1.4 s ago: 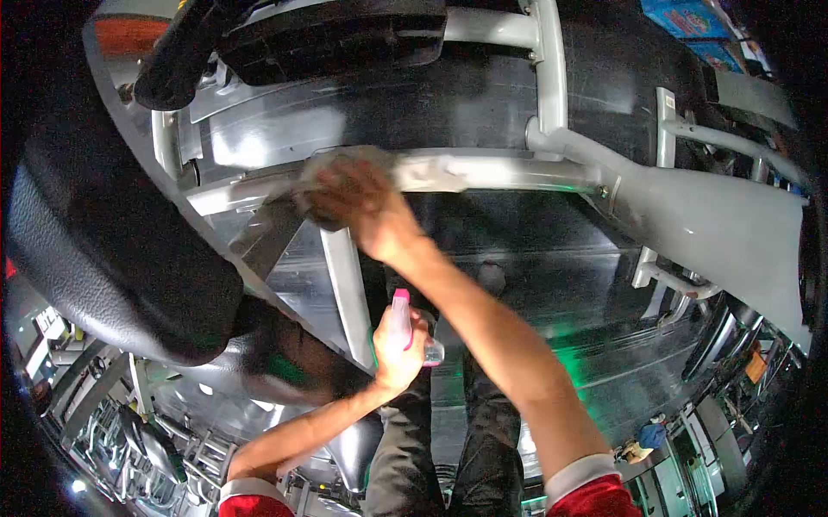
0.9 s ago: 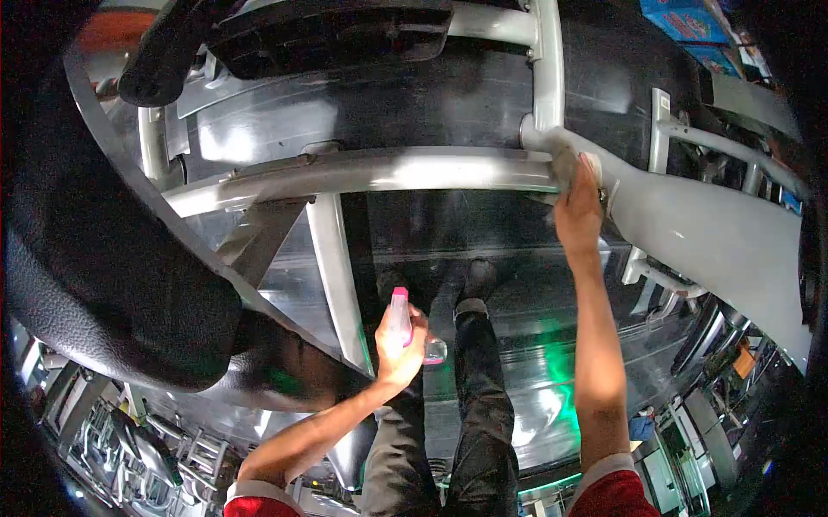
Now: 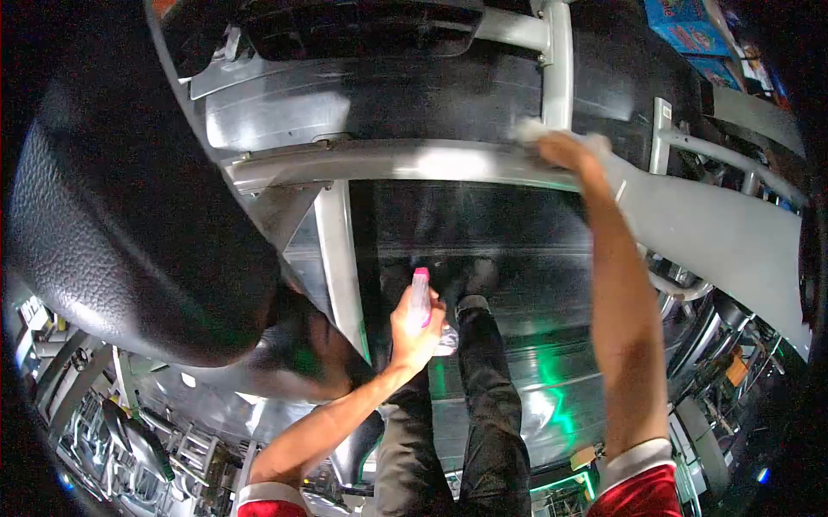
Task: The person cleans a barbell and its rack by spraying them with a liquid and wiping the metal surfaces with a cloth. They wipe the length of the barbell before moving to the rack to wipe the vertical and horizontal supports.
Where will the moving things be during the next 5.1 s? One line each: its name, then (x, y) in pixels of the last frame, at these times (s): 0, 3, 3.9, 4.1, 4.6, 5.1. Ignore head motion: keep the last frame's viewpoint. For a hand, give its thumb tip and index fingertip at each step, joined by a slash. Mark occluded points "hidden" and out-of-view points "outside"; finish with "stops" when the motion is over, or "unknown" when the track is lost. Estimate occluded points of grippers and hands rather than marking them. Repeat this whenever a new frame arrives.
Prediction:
clear spray bottle with pink nozzle: (427, 314) (413, 301) (429, 398) (429, 425) outside outside
beige cleaning cloth: (554, 142) (506, 149) (487, 163) (572, 202) (535, 453) hidden
left hand: (439, 307)/(436, 298) (424, 287)/(420, 274) (433, 386)/(429, 385) (433, 412)/(429, 411) outside outside
right hand: (540, 147)/(540, 150) (535, 171)/(525, 157) (510, 189)/(484, 167) (584, 230)/(566, 205) (563, 456)/(560, 438) unknown

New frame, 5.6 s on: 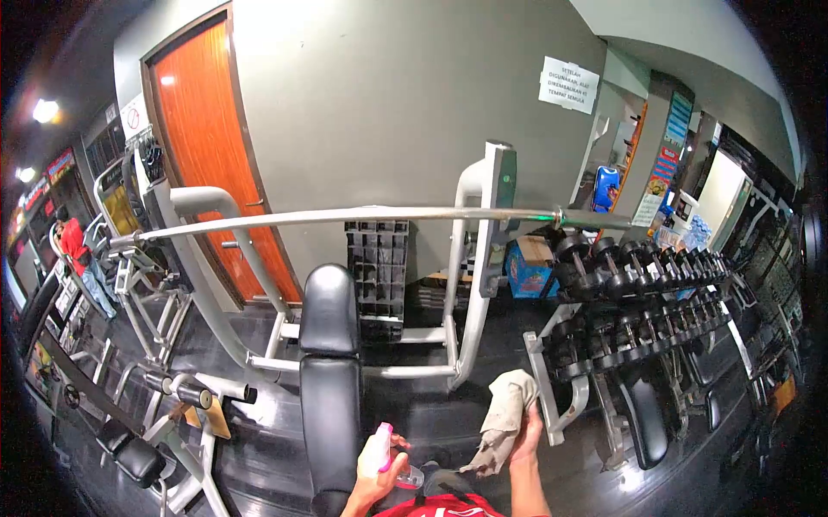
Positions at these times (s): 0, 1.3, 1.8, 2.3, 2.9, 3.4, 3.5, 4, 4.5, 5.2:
clear spray bottle with pink nozzle: (391, 461) (473, 255) (454, 262) (441, 269) (420, 291) (417, 295) (416, 294) (422, 297) (424, 295) (407, 296)
beige cleaning cloth: (506, 415) (544, 275) (541, 168) (499, 201) (499, 141) (496, 118) (491, 144) (509, 145) (493, 203) (508, 212)
left hand: (403, 457)/(393, 432) (485, 247)/(482, 231) (471, 257)/(469, 253) (454, 267)/(454, 256) (434, 287)/(433, 280) (431, 292)/(429, 285) (431, 291)/(429, 283) (437, 294)/(436, 287) (438, 293)/(437, 287) (421, 292)/(420, 289)
right hand: (536, 400)/(519, 386) (565, 271)/(550, 261) (531, 179)/(545, 163) (503, 211)/(497, 194) (503, 138)/(490, 131) (508, 123)/(492, 110) (504, 138)/(486, 129) (515, 155)/(510, 136) (509, 205)/(498, 193) (519, 208)/(511, 199)

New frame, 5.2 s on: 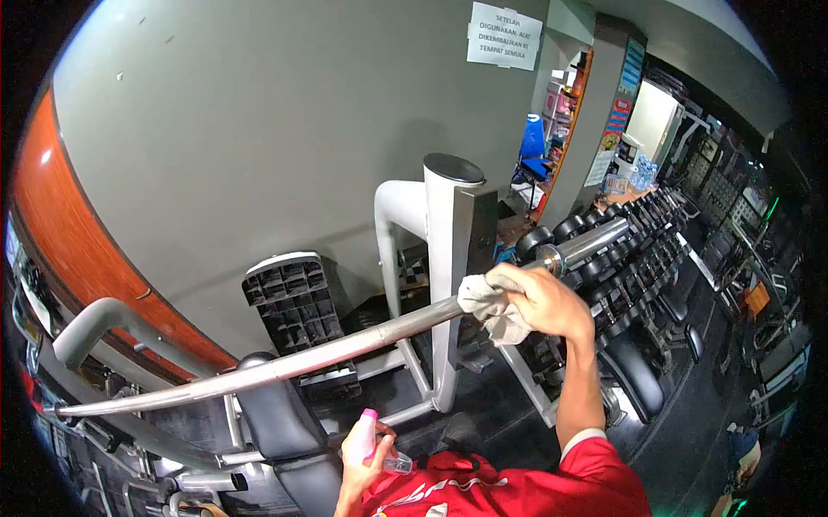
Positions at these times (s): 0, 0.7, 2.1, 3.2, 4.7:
clear spray bottle with pink nozzle: (374, 448) (379, 442) (392, 442) (397, 439) (397, 449)
beige cleaning cloth: (494, 305) (528, 285) (510, 334) (488, 339) (498, 328)
left hand: (390, 437)/(386, 430) (395, 433)/(390, 425) (407, 430)/(402, 422) (413, 428)/(407, 420) (413, 437)/(406, 429)
right hand: (511, 294)/(494, 278) (535, 281)/(529, 265) (525, 335)/(527, 318) (481, 350)/(485, 338) (497, 336)/(497, 328)

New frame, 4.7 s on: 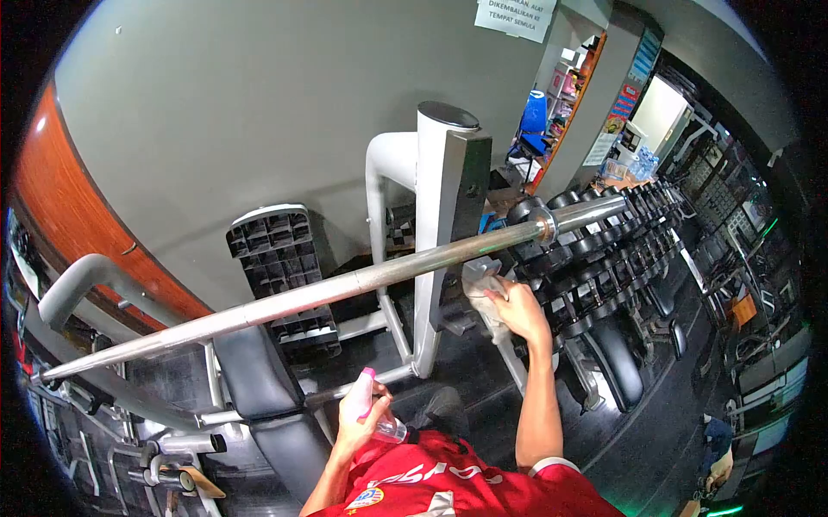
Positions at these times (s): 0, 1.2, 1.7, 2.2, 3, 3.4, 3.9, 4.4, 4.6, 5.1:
clear spray bottle with pink nozzle: (371, 410) (411, 429) (389, 418) (395, 416) (382, 416) (383, 415) (387, 415) (394, 420) (395, 435) (407, 459)
beige cleaning cloth: (484, 290) (517, 231) (482, 308) (455, 317) (455, 353) (456, 354) (506, 320) (488, 340) (477, 348) (443, 340)
left hand: (388, 398)/(381, 389) (432, 435)/(432, 421) (408, 418)/(406, 406) (410, 415)/(408, 402) (399, 412)/(395, 400) (401, 411)/(396, 399) (406, 410)/(401, 398) (412, 413)/(406, 402) (410, 426)/(402, 414) (422, 448)/(412, 435)
right hand: (482, 298)/(484, 290) (537, 255)/(525, 230) (499, 308)/(492, 298) (467, 328)/(461, 313) (476, 334)/(464, 327) (478, 341)/(459, 334) (514, 324)/(511, 310) (515, 331)/(505, 322) (494, 337)/(479, 331) (459, 330)/(451, 323)

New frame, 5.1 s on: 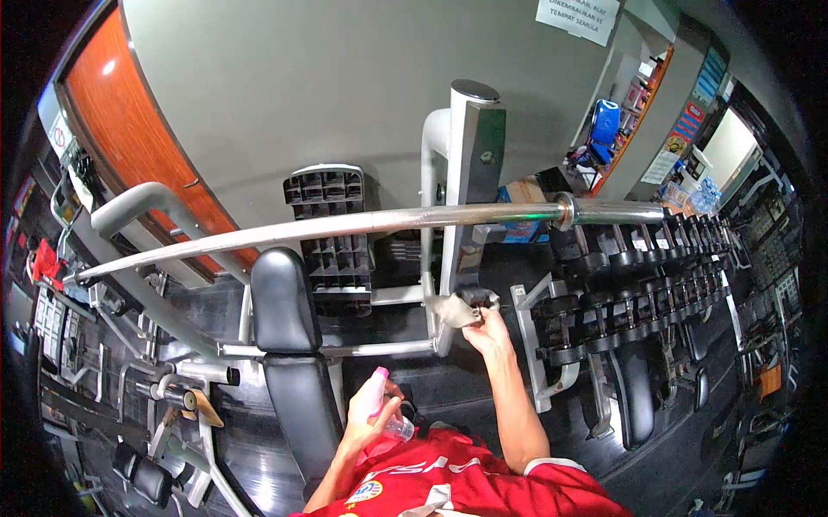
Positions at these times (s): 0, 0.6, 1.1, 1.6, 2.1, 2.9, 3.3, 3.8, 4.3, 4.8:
clear spray bottle with pink nozzle: (382, 406) (420, 425) (397, 413) (344, 368) (404, 352) (433, 239) (394, 110) (413, 159) (405, 163) (398, 165)
beige cleaning cloth: (457, 310) (469, 380) (426, 379) (335, 311) (248, 183) (327, 153) (345, 229) (375, 244) (378, 252) (374, 257)
left hand: (399, 400)/(394, 385) (433, 423)/(439, 400) (410, 413)/(416, 388) (357, 407)/(351, 340) (253, 229)/(252, 171) (330, 148)/(338, 152) (354, 227)/(360, 228) (381, 234)/(391, 230) (384, 245)/(399, 222) (380, 248)/(389, 242)
right hand: (474, 304)/(468, 296) (480, 388)/(473, 370) (455, 393)/(476, 366) (332, 396)/(357, 347) (374, 351)/(431, 302) (423, 221)/(452, 200) (387, 102)/(431, 79) (406, 142)/(422, 138) (394, 144)/(412, 147) (387, 149)/(403, 151)

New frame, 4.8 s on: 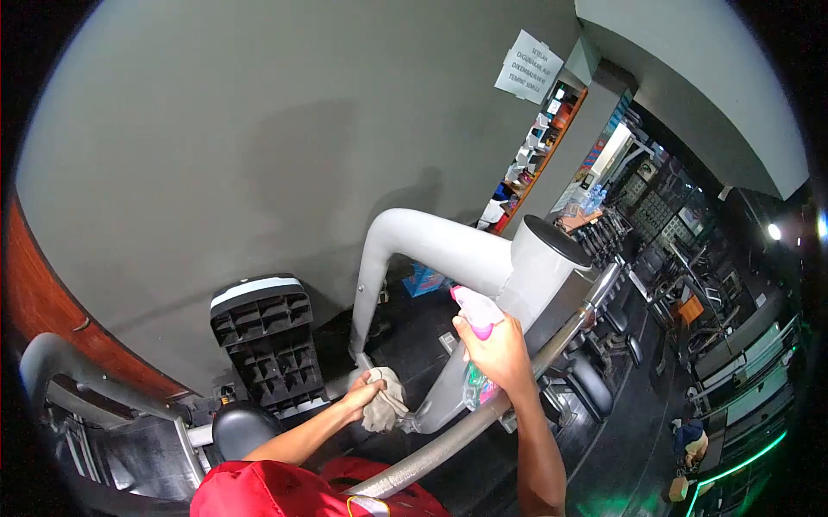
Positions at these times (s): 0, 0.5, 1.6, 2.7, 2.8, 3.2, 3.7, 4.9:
clear spray bottle with pink nozzle: (479, 339) (505, 335) (561, 450) (579, 440) (587, 440) (598, 465) (601, 468) (569, 453)
beige cleaning cloth: (382, 398) (386, 393) (386, 381) (452, 241) (510, 246) (552, 309) (572, 252) (590, 265)
left hand: (387, 387)/(388, 375) (382, 382)/(378, 370) (378, 364)/(392, 364) (461, 266)/(457, 241) (513, 272)/(519, 242) (521, 326)/(566, 312) (535, 282)/(582, 239) (584, 278)/(599, 254)
right hand: (458, 320)/(466, 313) (489, 318)/(492, 307) (546, 427)/(554, 424) (571, 418)/(578, 415) (583, 418)/(586, 415) (598, 442)/(599, 441) (607, 444)/(607, 445) (563, 431)/(565, 428)

